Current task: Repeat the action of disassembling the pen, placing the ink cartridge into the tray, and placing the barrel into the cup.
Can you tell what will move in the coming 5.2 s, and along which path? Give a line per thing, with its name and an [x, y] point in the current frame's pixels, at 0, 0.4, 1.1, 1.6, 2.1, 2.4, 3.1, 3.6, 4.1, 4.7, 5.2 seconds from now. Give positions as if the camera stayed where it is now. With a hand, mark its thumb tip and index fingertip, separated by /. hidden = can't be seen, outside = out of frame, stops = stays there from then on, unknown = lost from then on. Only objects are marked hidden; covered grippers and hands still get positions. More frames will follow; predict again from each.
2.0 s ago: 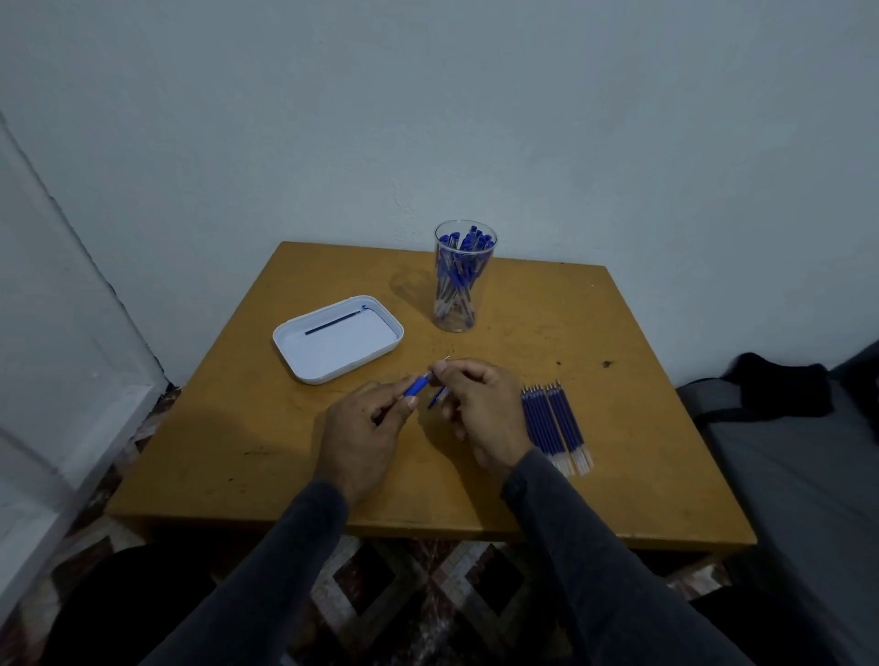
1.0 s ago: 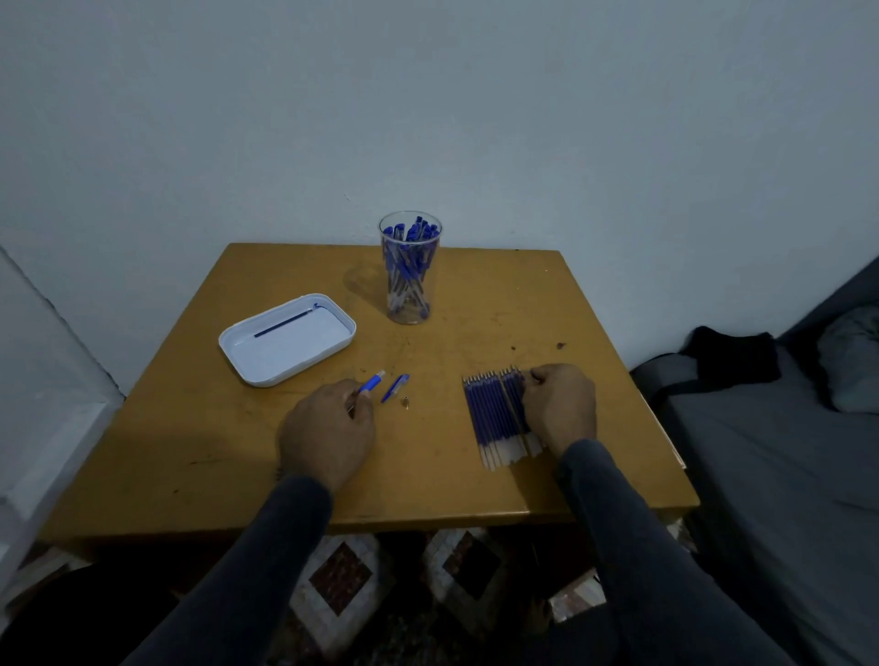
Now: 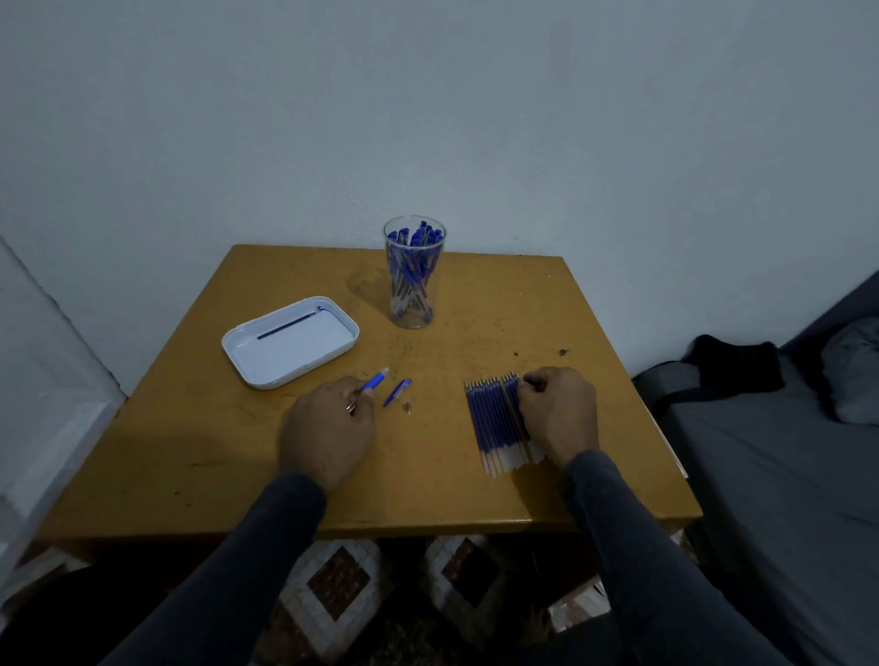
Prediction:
clear pen barrel with blue grip: [364, 390] [248, 367] [153, 371] [236, 365] [372, 387] [384, 394] [385, 398] [374, 393] [382, 399] stops
blue ink cartridge: [287, 324] [287, 324] [295, 328] [301, 332] [449, 330] [466, 341] [435, 361] hidden hidden hidden hidden
small metal pen tip: [407, 406] [407, 406] [407, 406] [407, 406] [407, 406] [407, 406] [407, 406] [419, 388] [432, 367] [416, 383] [416, 382]
left hand: [365, 382]/[364, 379] [249, 363]/[254, 374] [157, 365]/[161, 389] [237, 363]/[243, 366] [375, 382]/[382, 375] [387, 390]/[392, 377] [388, 396]/[393, 381] [377, 390]/[384, 377] [382, 397]/[388, 382] stops
right hand: [531, 379]/[522, 389] [365, 345]/[361, 343] [269, 326]/[263, 329] [320, 314]/[297, 316] [434, 343]/[428, 349] [450, 345]/[443, 356] [444, 345]/[437, 365] [411, 396]/[412, 391] [433, 372]/[426, 365] [419, 368]/[424, 395] [417, 358]/[422, 393]

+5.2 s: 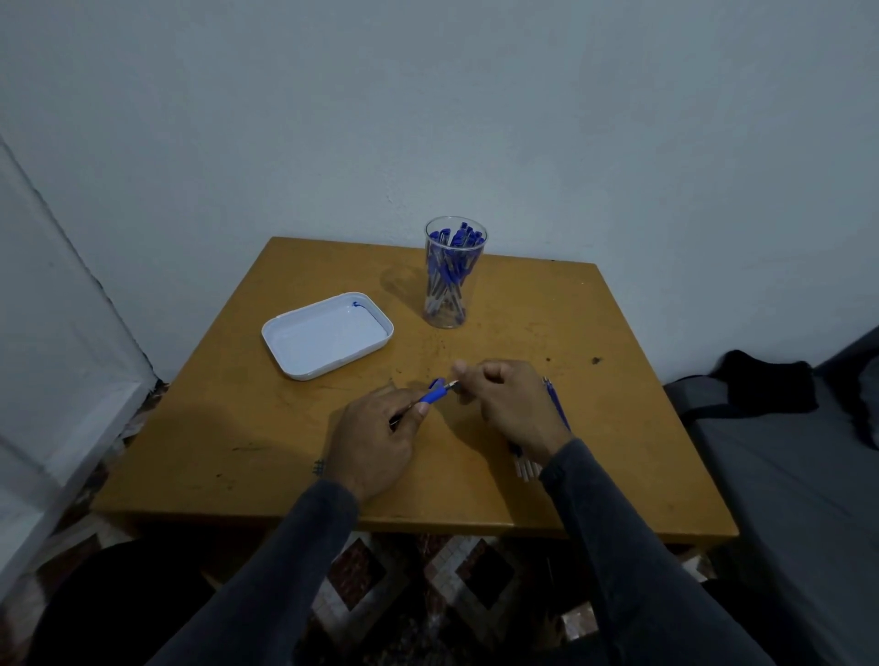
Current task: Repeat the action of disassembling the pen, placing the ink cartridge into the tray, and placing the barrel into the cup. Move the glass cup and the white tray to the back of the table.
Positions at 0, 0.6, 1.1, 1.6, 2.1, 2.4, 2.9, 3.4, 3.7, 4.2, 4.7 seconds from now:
clear pen barrel with blue grip: [419, 402] [399, 387] [398, 386] [413, 396] [417, 398] [418, 402] [431, 366] [493, 189] [457, 225] hidden hidden
blue pen cap: [435, 384] [435, 384] [440, 375] [466, 356] [453, 374] [452, 377] [460, 333] [525, 168] [468, 198] hidden hidden
small metal pen tip: [453, 383] [430, 356] [428, 353] [449, 371] hidden hidden hidden hidden hidden hidden hidden
left hand: [422, 399]/[426, 385] [404, 384]/[410, 380] [399, 385]/[398, 367] [416, 398]/[419, 378] [417, 403]/[425, 378] [416, 404]/[424, 383] [421, 389]/[416, 360] [449, 364]/[450, 341] [449, 363]/[451, 344] [449, 362]/[451, 345] [441, 278]/[422, 246]
right hand: [457, 360]/[458, 394] [442, 368]/[449, 361] [439, 376]/[451, 371] [469, 356]/[477, 347] [452, 375]/[460, 365] [452, 383]/[459, 371] [450, 342]/[464, 319] [514, 181]/[532, 154] [470, 206]/[468, 182] [462, 215]/[460, 210] [452, 278]/[474, 253]

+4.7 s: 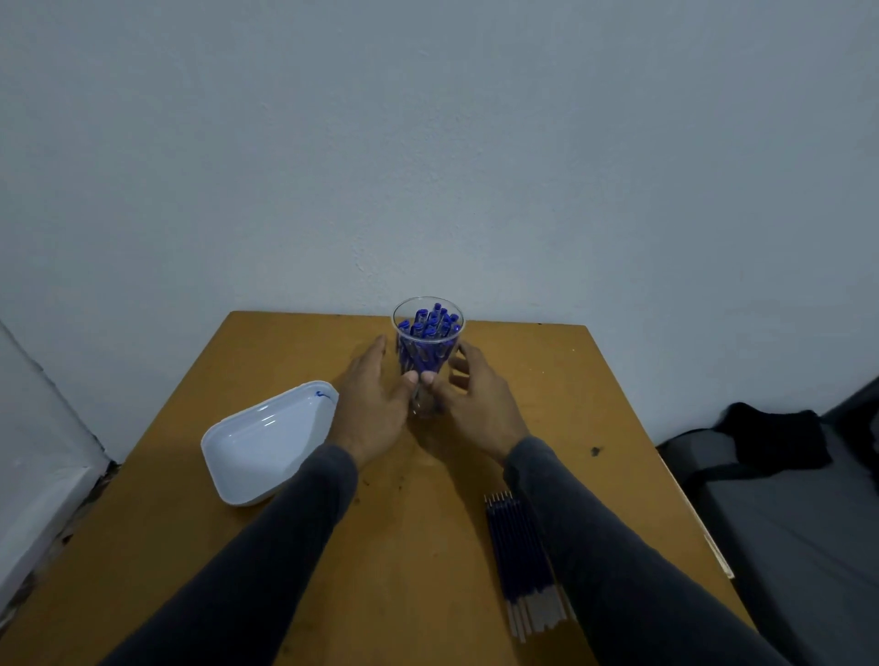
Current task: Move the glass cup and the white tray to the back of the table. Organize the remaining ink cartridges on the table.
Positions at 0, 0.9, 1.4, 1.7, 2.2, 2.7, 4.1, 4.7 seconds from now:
glass cup of blue pens: [427, 356] [499, 293] stops
white plastic tray: [272, 442] [272, 442] [272, 442] [272, 442] [282, 438] [292, 436] [424, 324] [426, 331]
left hand: [413, 369]/[391, 330] [491, 296]/[477, 275] [492, 292]/[476, 268] [457, 337]/[443, 314] [259, 468]/[211, 439] [263, 476]/[235, 453] [412, 347]/[382, 315] [441, 478]/[424, 438]
right hand: [425, 371]/[451, 335] [507, 302]/[518, 282] [505, 297]/[524, 279] [470, 346]/[484, 336] [307, 466]/[315, 414] [309, 468]/[331, 422] [447, 350]/[475, 322] [491, 444]/[510, 404]

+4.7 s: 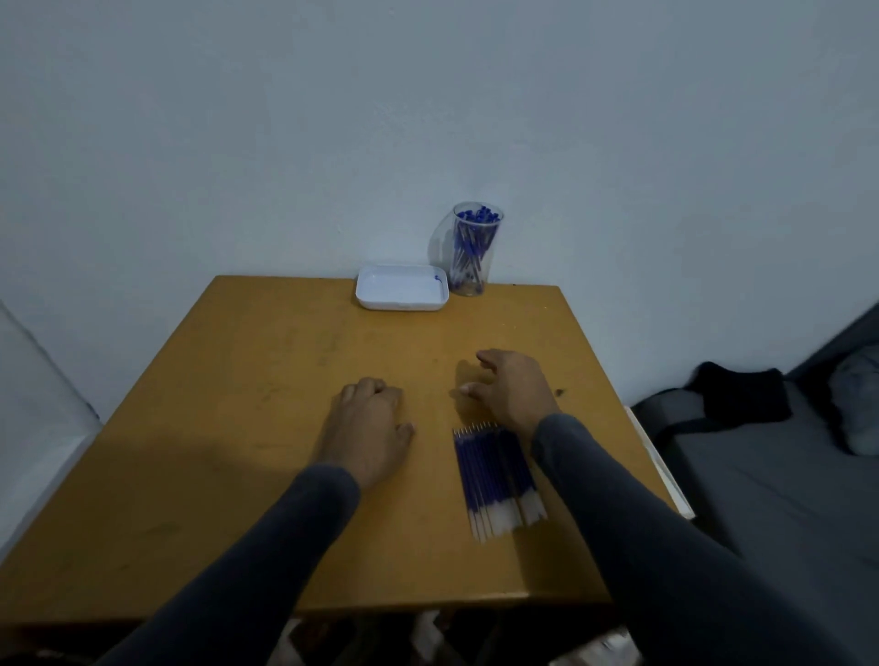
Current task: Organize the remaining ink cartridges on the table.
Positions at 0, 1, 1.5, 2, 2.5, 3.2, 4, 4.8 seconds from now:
bunch of blue ink cartridges: [496, 478] [477, 481] [470, 471] [443, 449] [425, 433] [399, 380] [397, 338] [395, 336]
left hand: [414, 414]/[399, 382] [481, 535]/[456, 454] [477, 521]/[463, 453] [447, 493]/[439, 435] [429, 473]/[420, 419] [402, 412]/[397, 371] [391, 364]/[381, 324] [386, 357]/[380, 321]
right hand: [461, 385]/[480, 352] [495, 533]/[488, 464] [486, 526]/[475, 473] [450, 484]/[447, 446] [436, 475]/[431, 430] [402, 410]/[400, 377] [404, 360]/[405, 327] [393, 362]/[404, 329]

